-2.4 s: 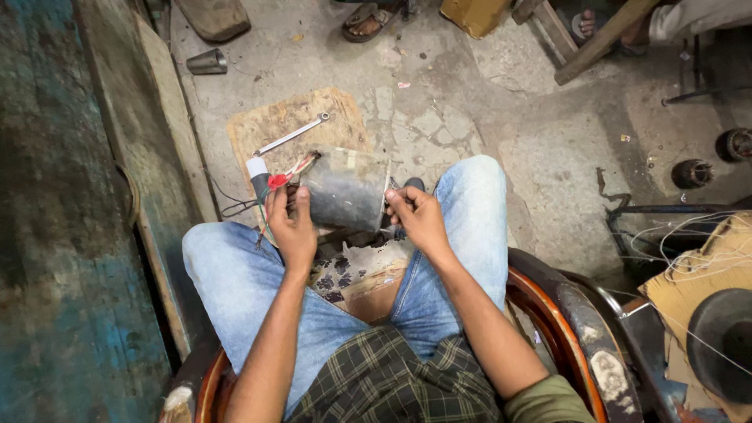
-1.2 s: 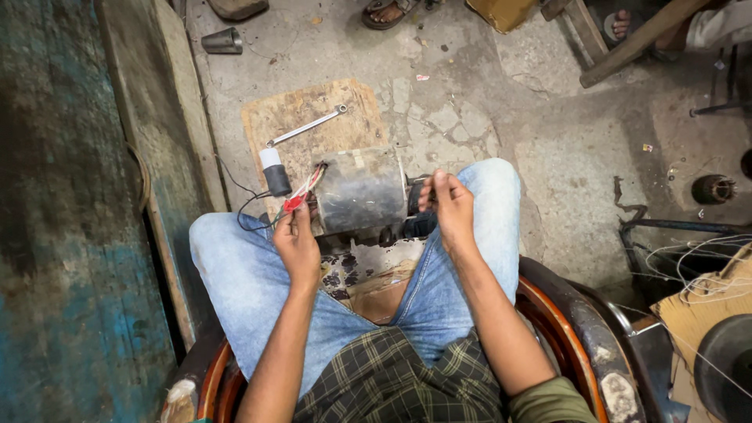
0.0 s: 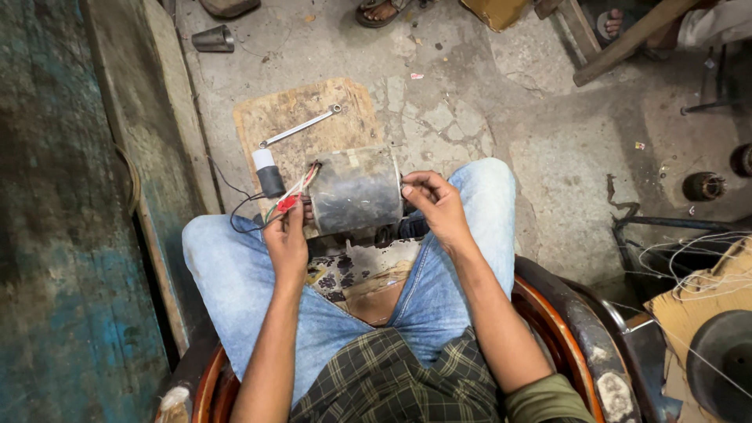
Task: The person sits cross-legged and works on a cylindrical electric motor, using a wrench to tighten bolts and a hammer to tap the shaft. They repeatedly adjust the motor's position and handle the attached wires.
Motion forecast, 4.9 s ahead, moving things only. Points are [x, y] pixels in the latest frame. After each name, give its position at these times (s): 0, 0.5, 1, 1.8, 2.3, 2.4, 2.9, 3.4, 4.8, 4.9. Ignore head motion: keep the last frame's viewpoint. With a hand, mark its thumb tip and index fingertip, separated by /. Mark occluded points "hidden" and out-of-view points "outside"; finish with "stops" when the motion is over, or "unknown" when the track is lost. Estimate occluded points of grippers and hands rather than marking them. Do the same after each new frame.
grey cylindrical electric motor: [355, 190] [354, 186] [358, 188] [351, 190] [350, 187] [351, 186] [350, 187] [352, 186] [343, 192] [340, 193]
left hand: [297, 203]/[303, 197] [297, 204]/[302, 196] [297, 203]/[302, 199] [287, 203]/[291, 198] [291, 197]/[296, 191] [292, 196]/[296, 191] [294, 197]/[298, 192] [349, 203]/[293, 195] [301, 195]/[301, 194] [296, 197]/[299, 191]
right hand: [407, 189]/[405, 182] [410, 186]/[405, 187] [407, 187]/[407, 186] [404, 191]/[403, 182] [402, 187]/[402, 179] [402, 186]/[401, 177] [401, 187]/[401, 178] [409, 180]/[402, 172] [330, 171]/[327, 163] [331, 170]/[329, 162]

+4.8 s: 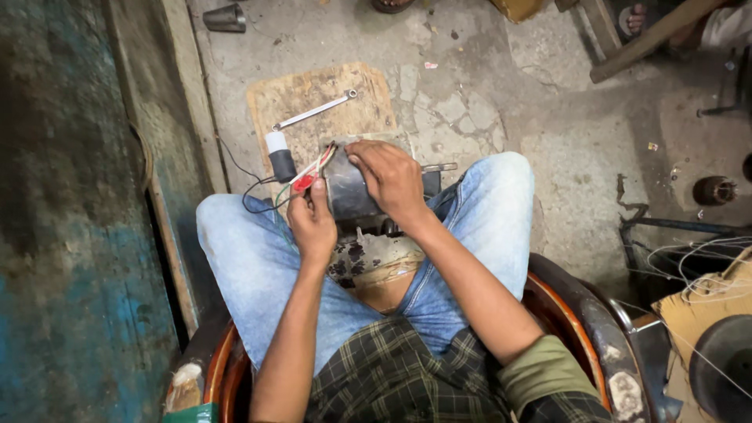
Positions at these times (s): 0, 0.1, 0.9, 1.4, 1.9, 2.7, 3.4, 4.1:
grey cylindrical electric motor: [362, 182] [359, 182] [368, 186] [363, 185] [361, 190] [356, 198] [370, 191] [373, 190]
black and white capacitor: [281, 156] [281, 156] [281, 156] [281, 156] [281, 156] [273, 175] [278, 175] [280, 160]
left hand: [319, 183]/[319, 183] [316, 184]/[318, 179] [321, 181]/[323, 193] [317, 185]/[324, 191] [313, 181]/[316, 188] [322, 207]/[306, 211] [333, 190]/[329, 178] [324, 175]/[330, 194]
right hand: [353, 159]/[351, 151] [354, 158]/[352, 150] [339, 149]/[343, 147] [342, 154]/[345, 150] [347, 149]/[348, 144] [335, 149]/[340, 148] [336, 142]/[341, 138] [333, 141]/[338, 142]

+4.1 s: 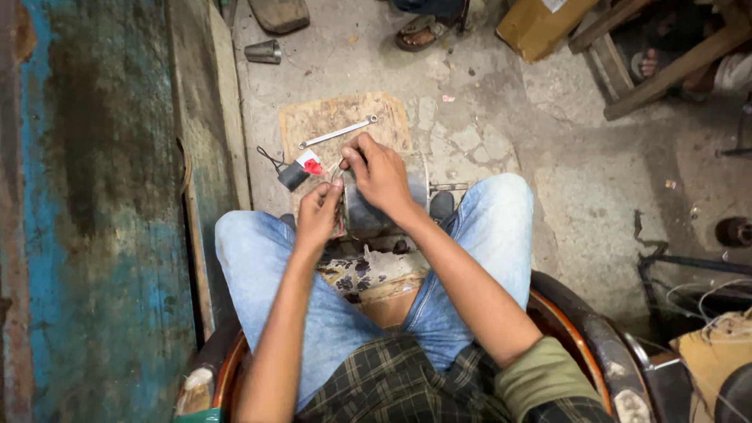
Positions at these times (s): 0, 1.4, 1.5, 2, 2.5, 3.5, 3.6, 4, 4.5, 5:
long thin through bolt: hidden [306, 199] [304, 194] [231, 208] [350, 175] [346, 179] [346, 180] [325, 203] [207, 262] outside
left hand: [337, 183]/[341, 200] [282, 186]/[287, 181] [286, 189]/[290, 180] [209, 203]/[211, 190] [313, 167]/[313, 163] [314, 173]/[316, 167] [319, 174]/[321, 166] [313, 200]/[304, 178] [152, 271]/[162, 255] [342, 219]/[356, 218]
right hand: [347, 149]/[351, 151] [345, 151]/[347, 150] [346, 151]/[348, 151] [352, 150]/[351, 144] [410, 172]/[409, 168] [393, 187]/[390, 176] [387, 191]/[387, 180] [359, 215]/[357, 204] [239, 265]/[226, 261] outside

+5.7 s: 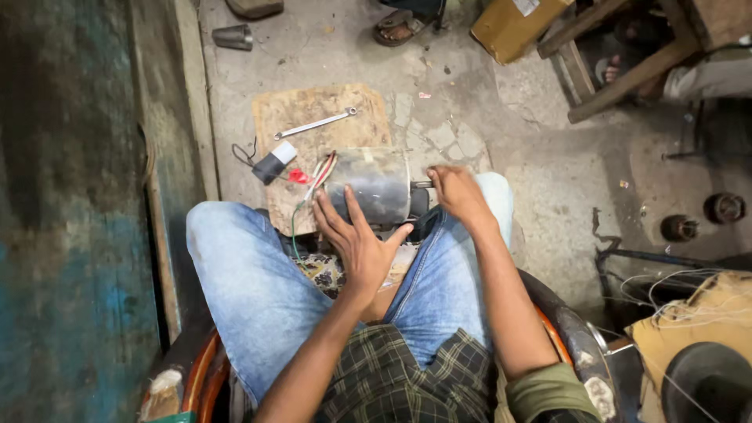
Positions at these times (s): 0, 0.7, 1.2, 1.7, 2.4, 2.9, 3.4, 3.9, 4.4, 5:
grey cylindrical electric motor: [367, 186] [343, 188] [347, 195] [348, 192] [344, 182] [347, 176] [350, 174] [351, 173] [354, 174] [365, 167]
silver ring wrench: [315, 123] [315, 123] [285, 134] [259, 144] [404, 200] [401, 236] [414, 218] [417, 221] [413, 197] [432, 192]
left hand: [412, 226]/[344, 186] [358, 218]/[315, 164] [370, 235]/[330, 165] [367, 235]/[331, 161] [357, 245]/[327, 162] [345, 231]/[342, 160] [355, 234]/[345, 157] [356, 239]/[343, 159] [355, 230]/[352, 159] [375, 218]/[370, 148]
right hand: [426, 164]/[425, 161] [378, 240]/[381, 238] [265, 141]/[264, 139] [269, 138]/[269, 133] [397, 181]/[384, 168] [394, 221]/[380, 206] [387, 228]/[381, 217] [394, 237]/[385, 227] [388, 215]/[411, 201] [408, 205]/[418, 193]

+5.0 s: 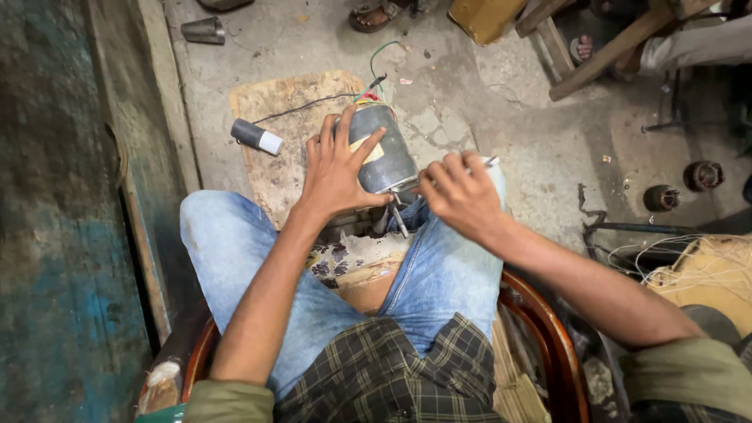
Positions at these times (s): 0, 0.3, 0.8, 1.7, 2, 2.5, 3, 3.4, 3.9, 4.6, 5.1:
grey cylindrical electric motor: [376, 149] [371, 150] [367, 150] [371, 155] [368, 154] [366, 153] [365, 153] [364, 155] [363, 153] [363, 153] [356, 161]
silver ring wrench: [444, 175] [429, 183] [414, 191] [434, 206] [432, 219] [430, 219] [408, 236] [401, 222] [393, 229] [390, 224] [349, 82]
left hand: [385, 201]/[382, 127] [383, 204]/[378, 132] [384, 198]/[371, 133] [370, 208]/[371, 140] [370, 208]/[366, 138] [370, 208]/[366, 138] [368, 213]/[364, 139] [370, 211]/[365, 140] [373, 212]/[364, 139] [375, 212]/[363, 139] [370, 211]/[348, 146]
right hand: [421, 186]/[431, 174] [421, 200]/[423, 185] [412, 208]/[409, 188] [433, 209]/[422, 202] [430, 220]/[422, 225] [440, 215]/[426, 214] [410, 233]/[389, 228] [412, 232]/[403, 227] [409, 243]/[407, 233] [409, 239]/[401, 223] [366, 98]/[361, 83]

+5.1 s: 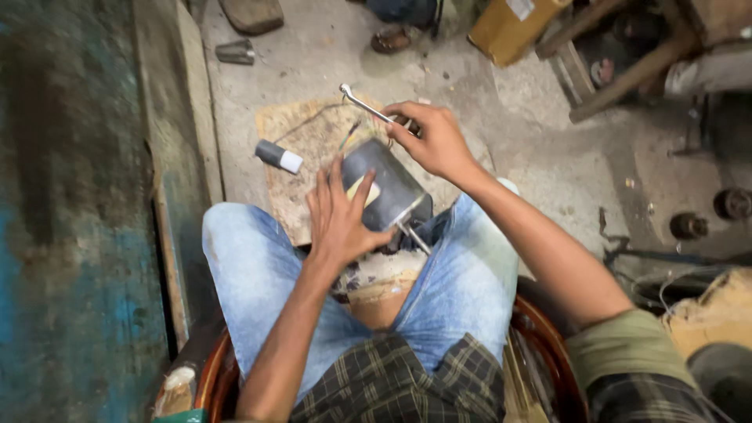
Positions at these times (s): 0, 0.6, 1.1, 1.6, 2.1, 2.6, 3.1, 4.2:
silver ring wrench: [378, 113] [371, 131] [373, 148] stops
left hand: [389, 234]/[372, 171] [389, 241]/[358, 179] [394, 242]/[366, 177] [396, 231]/[366, 176] [399, 232]/[368, 177] [373, 207]/[335, 168] [375, 204]/[338, 169] [373, 195]/[332, 160]
right hand: [393, 127]/[388, 112] [380, 138]/[380, 133] [410, 159]/[417, 162] [408, 217]/[415, 217] [412, 218]/[417, 214] [411, 220]/[416, 220] [427, 221]/[429, 216] [432, 218]/[423, 204]

